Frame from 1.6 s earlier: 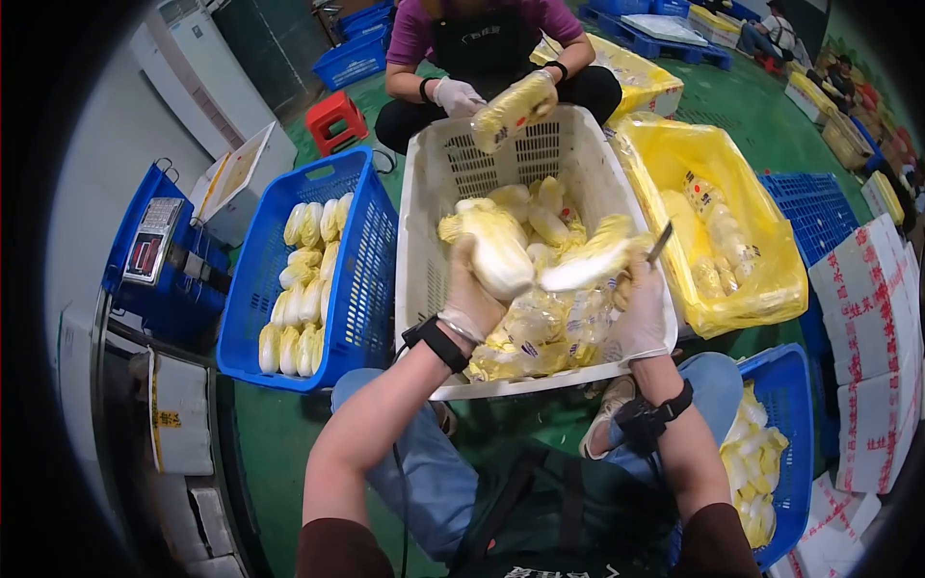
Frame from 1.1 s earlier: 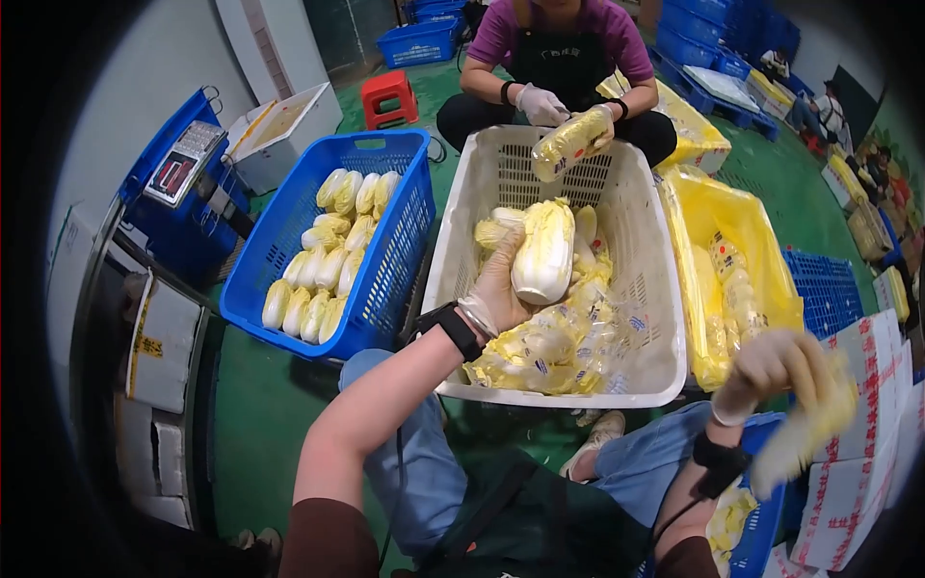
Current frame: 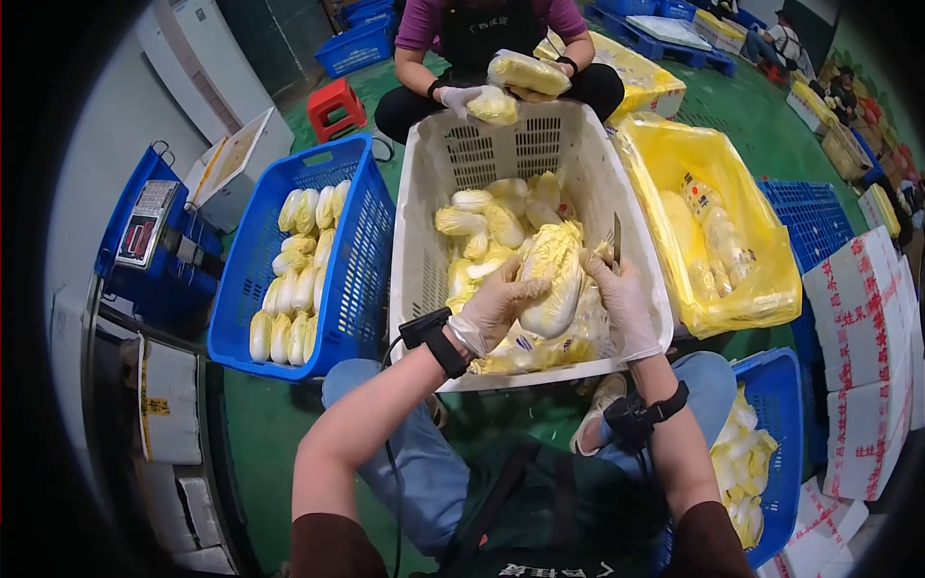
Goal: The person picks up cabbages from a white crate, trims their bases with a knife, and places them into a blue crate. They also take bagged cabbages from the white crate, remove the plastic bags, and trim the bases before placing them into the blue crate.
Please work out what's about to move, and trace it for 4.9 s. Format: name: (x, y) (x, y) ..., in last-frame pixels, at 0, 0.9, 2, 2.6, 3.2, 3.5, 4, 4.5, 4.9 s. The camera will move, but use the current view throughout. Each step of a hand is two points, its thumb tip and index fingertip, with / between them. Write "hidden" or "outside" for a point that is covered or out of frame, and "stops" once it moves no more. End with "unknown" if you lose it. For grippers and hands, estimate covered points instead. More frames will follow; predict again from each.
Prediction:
pale yellow napa cabbage: (551, 277) (483, 238) (543, 276) (459, 245) (447, 268) (250, 274) (295, 340) stops
small metal knife: (616, 249) hidden hidden hidden (649, 259) (644, 257) (620, 258) (707, 301) (715, 276)
left hand: (545, 275)/(550, 250) (472, 223)/(500, 212) (535, 279)/(536, 249) (430, 215)/(482, 212) (457, 236)/(493, 225) (275, 256)/(277, 242) (300, 337)/(289, 329) (475, 236)/(475, 228) (541, 258)/(529, 244)
right hand: (582, 253)/(582, 250) (806, 290)/(807, 285) (574, 282)/(579, 275) (776, 329)/(776, 325) (625, 253)/(615, 246) (622, 256)/(608, 248) (603, 258)/(589, 252) (708, 292)/(689, 267) (716, 278)/(701, 263)

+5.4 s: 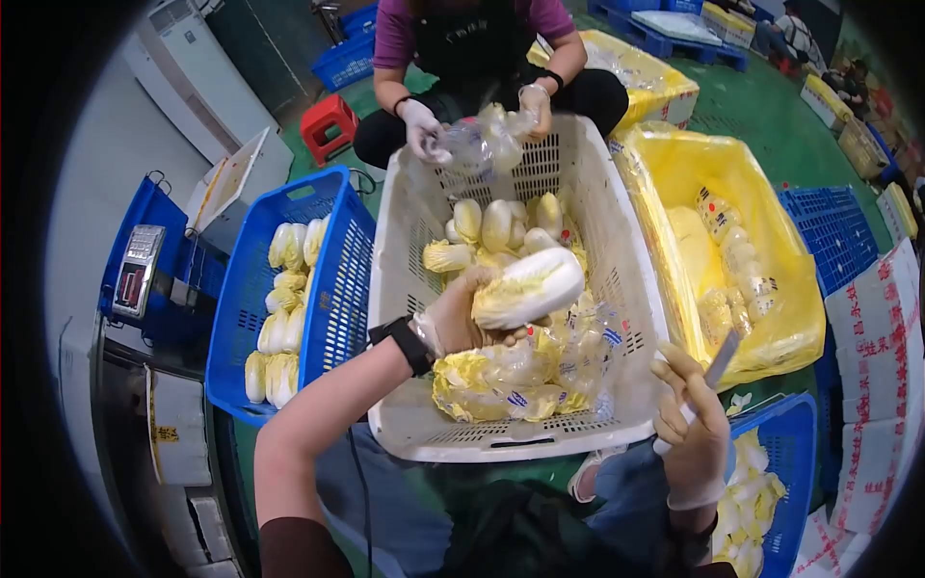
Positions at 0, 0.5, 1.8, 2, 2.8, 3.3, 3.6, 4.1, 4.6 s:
pale yellow napa cabbage: (529, 288) (500, 367) (486, 345) (495, 365) (510, 379) (395, 312) (436, 319) (532, 314) (502, 335)
small metal knife: (708, 379) (548, 407) (622, 369) (603, 362) (703, 335) (753, 317) (698, 331) (594, 350) (576, 354)
loose cabbage leaf: hidden hidden hidden hidden (554, 359) (704, 322) hidden hidden hidden
left hand: (494, 272)/(534, 284) (458, 366)/(496, 352) (455, 376)/(494, 338) (458, 389)/(501, 349) (513, 416)/(509, 340) (350, 296)/(401, 274) (395, 332)/(437, 282) (454, 350)/(487, 320) (465, 356)/(496, 328)
right hand: (699, 380)/(675, 350) (549, 404)/(536, 378) (558, 370)/(553, 341) (550, 367)/(549, 337) (566, 362)/(573, 340) (733, 311)/(710, 292) (844, 491)/(839, 511) (558, 367)/(554, 343) (550, 354)/(539, 368)

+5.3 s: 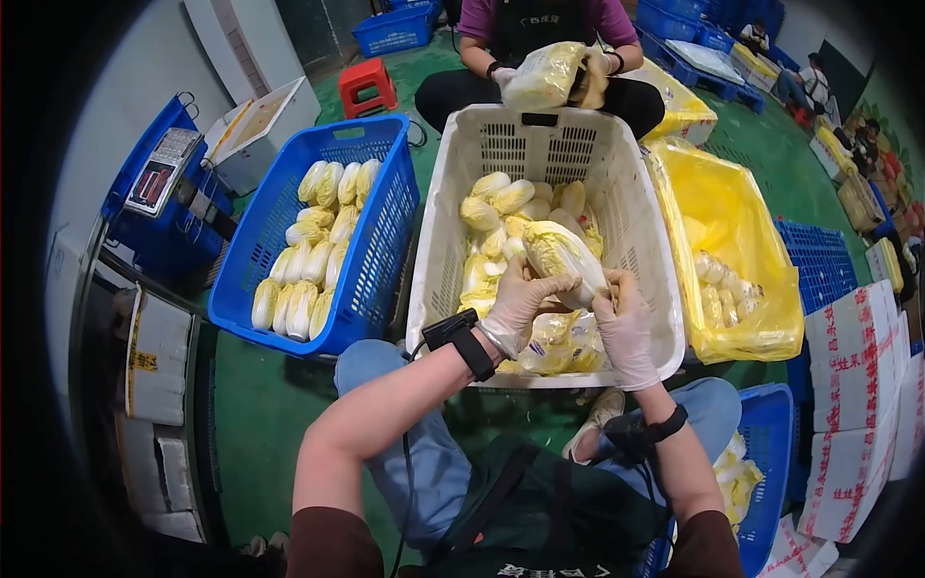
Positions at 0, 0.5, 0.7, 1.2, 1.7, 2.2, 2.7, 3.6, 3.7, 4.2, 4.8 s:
pale yellow napa cabbage: (564, 263) (369, 161) (276, 225) (272, 300) (274, 304) stops
greenish yellow napa cabbage: hidden hidden hidden hidden hidden hidden (538, 225) (567, 259) (566, 281) (482, 224) (496, 215)
small metal knife: (627, 283) (624, 288) (591, 291) (619, 280) (650, 266) (685, 251) (751, 314) (712, 272) (707, 267) (674, 237) hidden
loose cabbage leaf: hidden hidden hidden hidden hidden hidden hidden hidden hidden (609, 220) (799, 277)
left hand: (570, 274)/(561, 253) (347, 180)/(363, 153) (280, 236)/(262, 218) (270, 298)/(254, 289) (270, 307)/(263, 297) (286, 259)/(284, 245) (526, 252)/(543, 241) (528, 240)/(557, 242) (519, 261)/(556, 260) (462, 201)/(488, 199) (458, 185)/(502, 192)
right hand: (598, 291)/(603, 284) (601, 294)/(592, 283) (571, 301)/(563, 293) (549, 307)/(542, 298) (546, 309)/(537, 299) (661, 256)/(654, 239) (754, 313)/(745, 290) (665, 266)/(642, 259) (626, 249)/(609, 242) (646, 227)/(637, 241) (805, 259)/(802, 251)

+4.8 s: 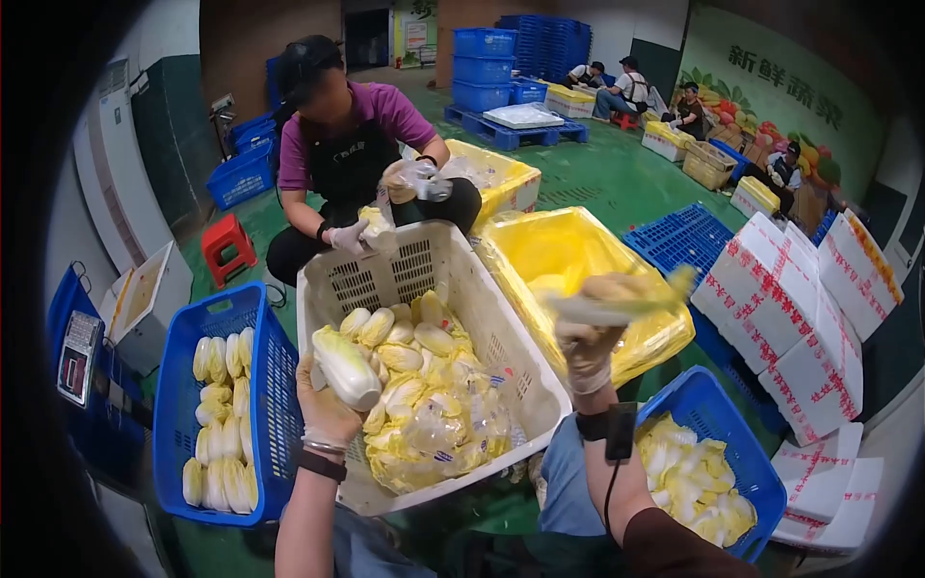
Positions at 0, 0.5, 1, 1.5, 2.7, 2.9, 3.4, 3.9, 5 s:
greenish yellow napa cabbage: (345, 367) (407, 386) (420, 392) (414, 378) (356, 379) (257, 384) (181, 463) hidden hidden
small metal knife: hidden hidden hidden (485, 345) (545, 301) (525, 317) (492, 342) (489, 349) (586, 341)
left hand: (306, 354)/(344, 345) (405, 397)/(403, 368) (389, 381)/(420, 373) (392, 382)/(411, 368) (348, 369)/(367, 344) (275, 377)/(274, 347) (196, 466)/(182, 458) (198, 439)/(189, 425) (415, 394)/(403, 374)
right hand: (619, 284)/(610, 281) (412, 375)/(421, 350) (434, 358)/(440, 353) (440, 354)/(450, 348) (555, 299)/(532, 302) (494, 332)/(473, 327) (481, 339)/(465, 333) (478, 342)/(462, 336) (580, 339)/(564, 334)

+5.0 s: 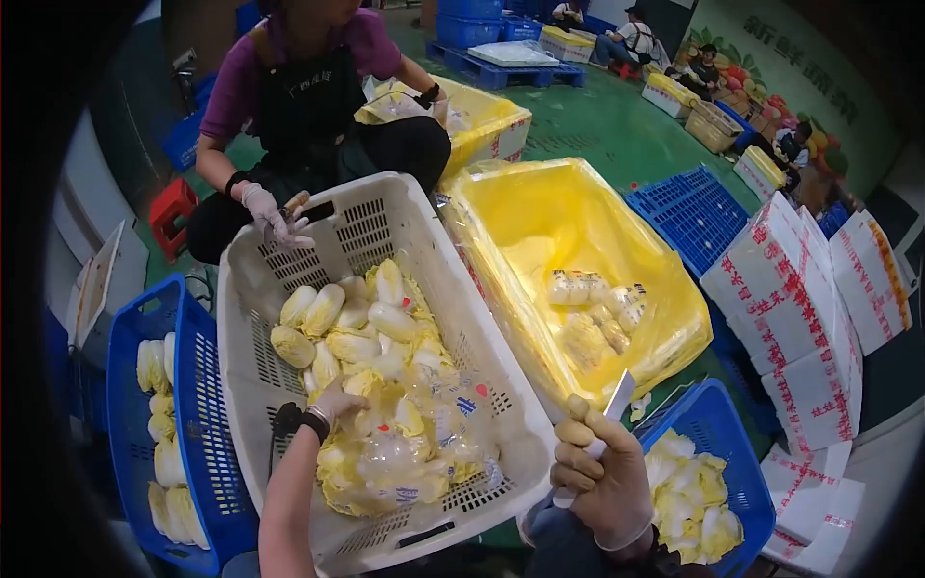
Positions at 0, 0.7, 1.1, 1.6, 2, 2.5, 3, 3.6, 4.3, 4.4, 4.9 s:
pale yellow napa cabbage: (361, 390) (262, 517) (308, 507) (335, 515) (279, 478) (330, 502) (337, 514) (191, 478) hidden (109, 487) (147, 461)
small metal knife: (607, 419) (369, 463) (409, 454) (385, 470) (465, 468) hidden hidden hidden hidden hidden hidden
loose cabbage leaf: hidden hidden hidden hidden hidden hidden (379, 424) outside hidden hidden hidden
left hand: (366, 407)/(352, 377) (224, 488)/(261, 446) (290, 482)/(323, 449) (274, 468)/(333, 436) (255, 438)/(291, 408) (325, 495)/(325, 441) (328, 518)/(317, 450) (208, 442)/(221, 408) (118, 493)/(115, 444) (124, 472)/(110, 441) (155, 465)/(139, 449)
right hand: (598, 415)/(572, 403) (331, 489)/(333, 451) (367, 462)/(365, 441) (366, 491)/(382, 472) (424, 483)/(425, 482) (422, 481)/(414, 418) (393, 473)/(406, 451) (794, 545)/(801, 566) (558, 375)/(532, 347) (553, 379)/(531, 348) (470, 377)/(456, 372)

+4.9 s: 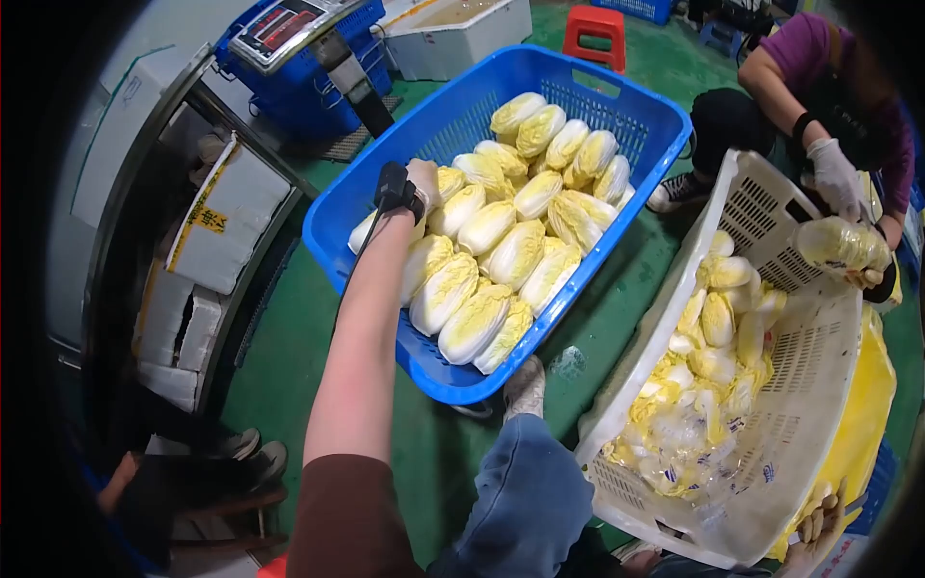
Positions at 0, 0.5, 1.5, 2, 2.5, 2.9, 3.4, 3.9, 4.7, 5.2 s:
pale yellow napa cabbage: (438, 188) (456, 220) stops
pale yellow napa cabbage: hidden hidden (724, 381) (812, 497) (823, 494) (799, 502) (816, 481) (824, 497) (809, 511) (801, 508)
left hand: (442, 199)/(431, 166) (500, 164)/(502, 133) (723, 387)/(715, 368) (820, 499)/(808, 479) (813, 529)/(821, 481) (799, 521)/(800, 484) (821, 495)/(824, 455) (826, 505)/(838, 463) (809, 511)/(813, 483) (801, 533)/(809, 482)

